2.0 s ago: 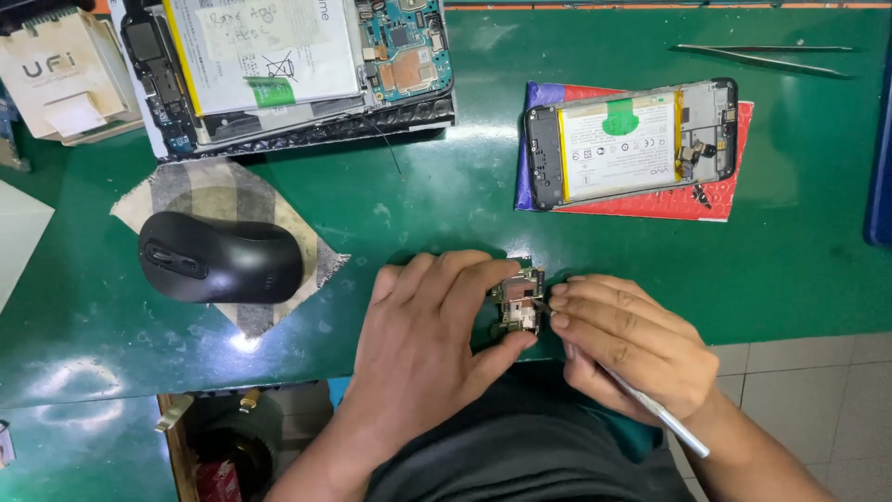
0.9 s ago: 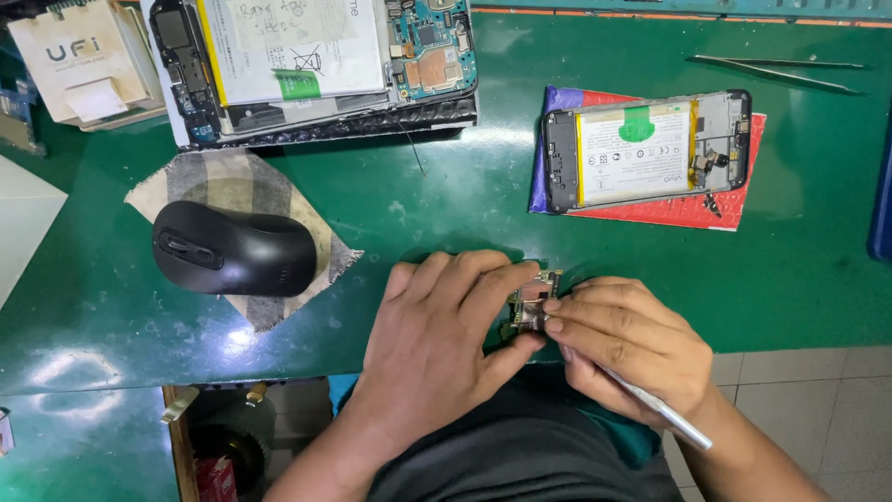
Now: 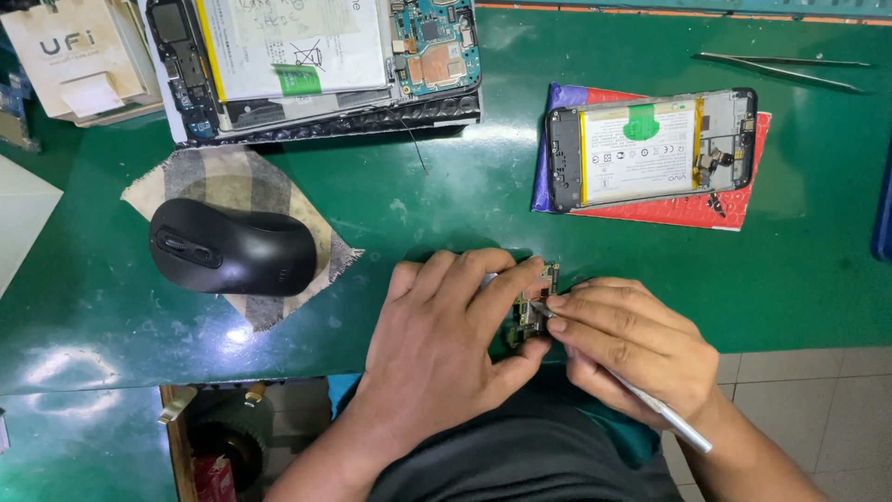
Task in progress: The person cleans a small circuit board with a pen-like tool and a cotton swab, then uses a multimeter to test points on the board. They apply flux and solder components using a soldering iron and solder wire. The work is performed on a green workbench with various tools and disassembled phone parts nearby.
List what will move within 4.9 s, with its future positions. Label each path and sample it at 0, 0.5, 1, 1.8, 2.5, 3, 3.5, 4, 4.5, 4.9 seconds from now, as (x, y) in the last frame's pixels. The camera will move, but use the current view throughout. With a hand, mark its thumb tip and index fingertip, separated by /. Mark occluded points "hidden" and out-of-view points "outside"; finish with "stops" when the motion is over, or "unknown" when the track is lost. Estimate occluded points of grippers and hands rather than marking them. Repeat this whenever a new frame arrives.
small green circuit board: (534, 303) (535, 304) (531, 307) (518, 290) (522, 289) stops
silver pen-like craft knife: (626, 385) (634, 385) (676, 394) (622, 360) (622, 361) (624, 365) (628, 367) (634, 369) stops
left hand: (541, 333)/(538, 266) (546, 340)/(538, 268) (558, 341)/(541, 246) (505, 312)/(508, 283) (511, 310)/(515, 281) (517, 309)/(519, 282) stops
right hand: (559, 351)/(551, 331) (565, 347)/(561, 329) (608, 349)/(601, 330) (563, 327)/(556, 314) (561, 325)/(555, 316) (562, 332)/(560, 320) (566, 333)/(561, 320) (568, 334)/(561, 323) stops

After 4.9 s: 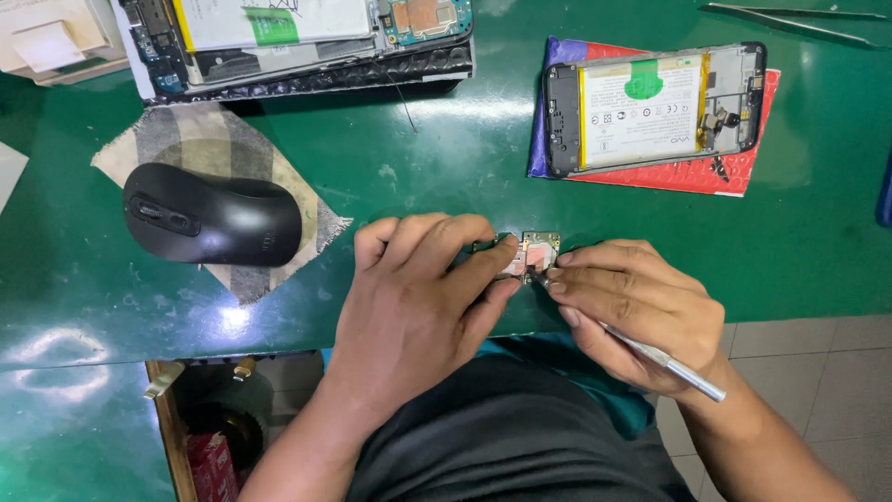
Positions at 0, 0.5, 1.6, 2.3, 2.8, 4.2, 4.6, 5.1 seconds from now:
small green circuit board: (523, 257) (523, 256) (524, 256) (530, 262) (522, 260) (686, 94) (677, 108) (663, 119)
silver pen-like craft knife: (633, 343) (632, 343) (655, 341) (676, 376) (616, 326) (852, 133) (844, 149) (837, 157)
left hand: (515, 279)/(510, 254) (516, 278)/(512, 254) (514, 281)/(510, 251) (514, 278)/(517, 258) (508, 276)/(502, 261) (687, 112)/outside (679, 124)/outside (656, 94)/outside
right hand: (563, 307)/(556, 300) (564, 310)/(557, 303) (581, 309)/(574, 304) (629, 323)/(631, 311) (564, 322)/(573, 290) (689, 172)/(786, 133) (686, 177)/(787, 137) (682, 193)/(774, 143)

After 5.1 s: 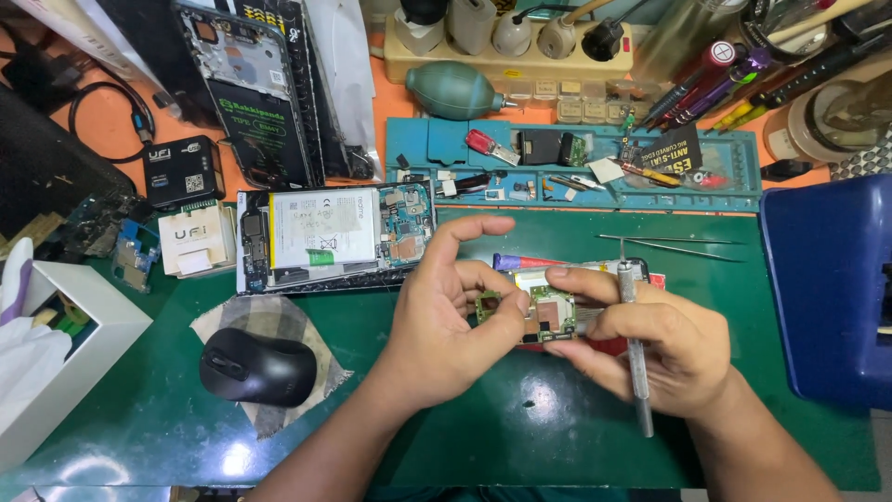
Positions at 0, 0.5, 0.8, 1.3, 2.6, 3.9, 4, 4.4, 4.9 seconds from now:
small green circuit board: (531, 315) (535, 308) (536, 306) (535, 310) (547, 320) (546, 325) (547, 324) (549, 327) (545, 319)
silver pen-like craft knife: (634, 343) (635, 338) (638, 337) (636, 343) (651, 347) stops
left hand: (522, 302)/(509, 230) (534, 316)/(511, 223) (534, 327)/(516, 220) (533, 313)/(510, 229) (495, 287)/(506, 222) (496, 285)/(506, 225) (495, 284)/(506, 224) (498, 286)/(509, 229) (545, 324)/(512, 228)
right hand: (556, 360)/(594, 333) (551, 352)/(595, 326) (556, 352)/(601, 328) (556, 355)/(596, 335) (559, 358)/(613, 329) (557, 360)/(613, 333) (558, 361)/(614, 335) (558, 363)/(610, 333) (556, 359)/(607, 328)

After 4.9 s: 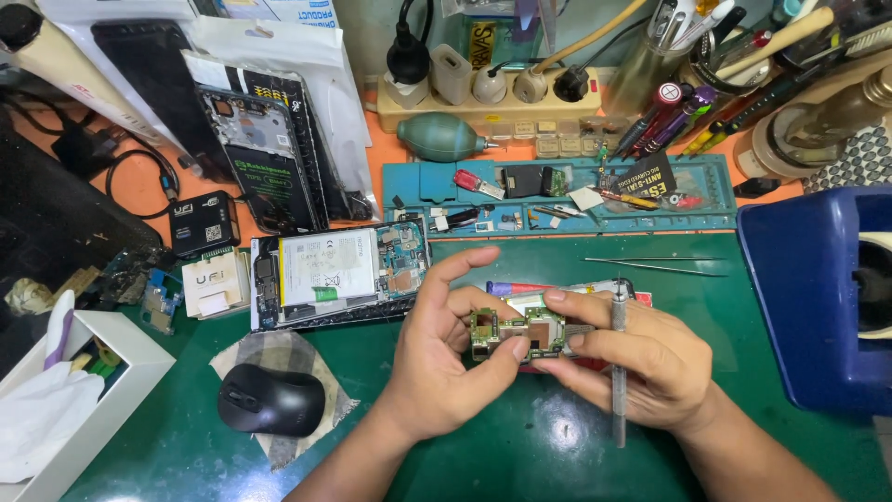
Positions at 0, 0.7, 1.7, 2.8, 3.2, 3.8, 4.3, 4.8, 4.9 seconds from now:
small green circuit board: (524, 337) (524, 336) (556, 328) (544, 325) (546, 326) (506, 332) (529, 304) (554, 331) (553, 333)
silver pen-like craft knife: (619, 363) (619, 361) (656, 344) (647, 348) (648, 346) (728, 352) (730, 350) (723, 336) (719, 332)
left hand: (523, 342)/(490, 256) (527, 351)/(493, 255) (519, 339)/(533, 332) (532, 356)/(509, 269) (534, 362)/(505, 261) (528, 348)/(522, 279) (537, 328)/(537, 289) (563, 363)/(544, 281) (562, 364)/(544, 282)
right hand: (538, 374)/(578, 342) (541, 374)/(582, 342) (600, 313)/(594, 337) (581, 337)/(593, 315) (579, 342)/(593, 321) (730, 371)/(733, 345) (737, 361)/(743, 344) (740, 361)/(751, 336) (740, 363)/(748, 337)

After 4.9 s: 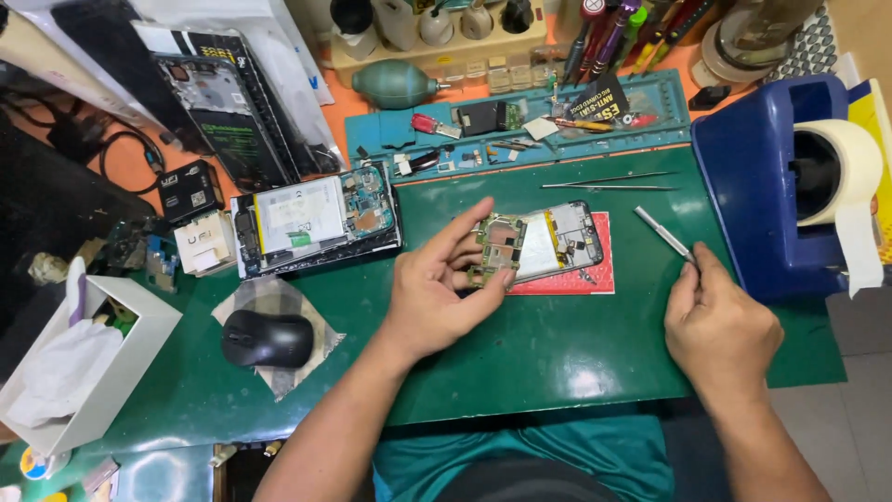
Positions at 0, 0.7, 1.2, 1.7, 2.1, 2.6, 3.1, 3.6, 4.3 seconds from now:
small green circuit board: (498, 247) (487, 284) (487, 279) (488, 275) (490, 275) (486, 294) (475, 255) (472, 263) (466, 265)
metal tweezers: (609, 183) (609, 183) (609, 183) (609, 183) (609, 183) (609, 183) (617, 154) (639, 317) (590, 312)
left hand: (509, 275)/(485, 201) (486, 304)/(496, 218) (483, 294)/(485, 202) (481, 292)/(479, 193) (477, 294)/(480, 191) (483, 302)/(495, 204) (481, 258)/(485, 217) (481, 260)/(478, 227) (478, 263)/(471, 229)
right hand: (695, 270)/(703, 245) (558, 335)/(579, 276) (513, 309)/(513, 253) (514, 304)/(516, 244) (517, 303)/(520, 246) (518, 328)/(507, 267) (633, 166)/(631, 158) (568, 293)/(558, 279) (542, 297)/(523, 280)

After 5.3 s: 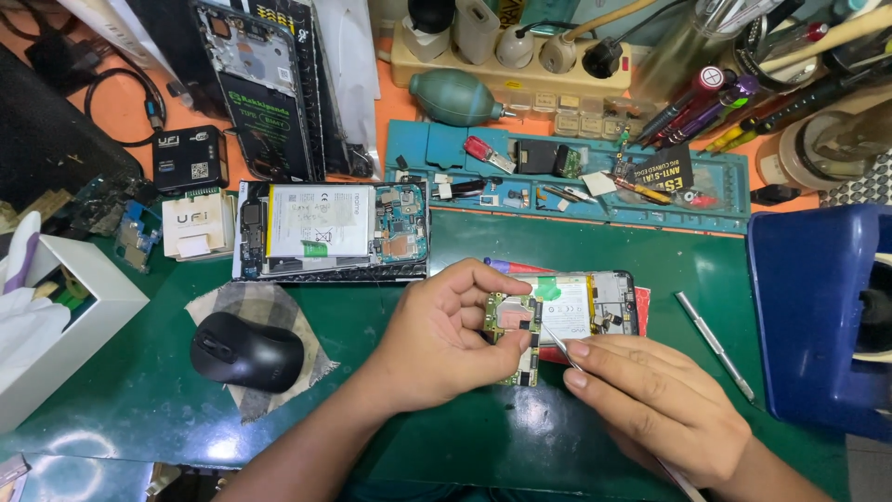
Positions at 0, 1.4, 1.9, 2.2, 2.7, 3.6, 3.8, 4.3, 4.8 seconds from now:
metal tweezers: (634, 423) (665, 409) (619, 413) (616, 416) (615, 415) (689, 406) (607, 330) (601, 404) (597, 400)
left hand: (527, 340)/(523, 300) (528, 338)/(541, 301) (492, 313)/(540, 270) (497, 300)/(539, 271) (506, 311)/(541, 266) (523, 321)/(518, 229) (530, 335)/(531, 255) (531, 355)/(545, 329) (530, 346)/(546, 325)
right hand: (601, 411)/(571, 377) (618, 390)/(617, 371) (574, 391)/(551, 383) (571, 398)/(547, 389) (570, 398)/(544, 390) (651, 399)/(617, 365) (642, 337)/(618, 321) (550, 373)/(555, 313) (552, 374)/(553, 310)

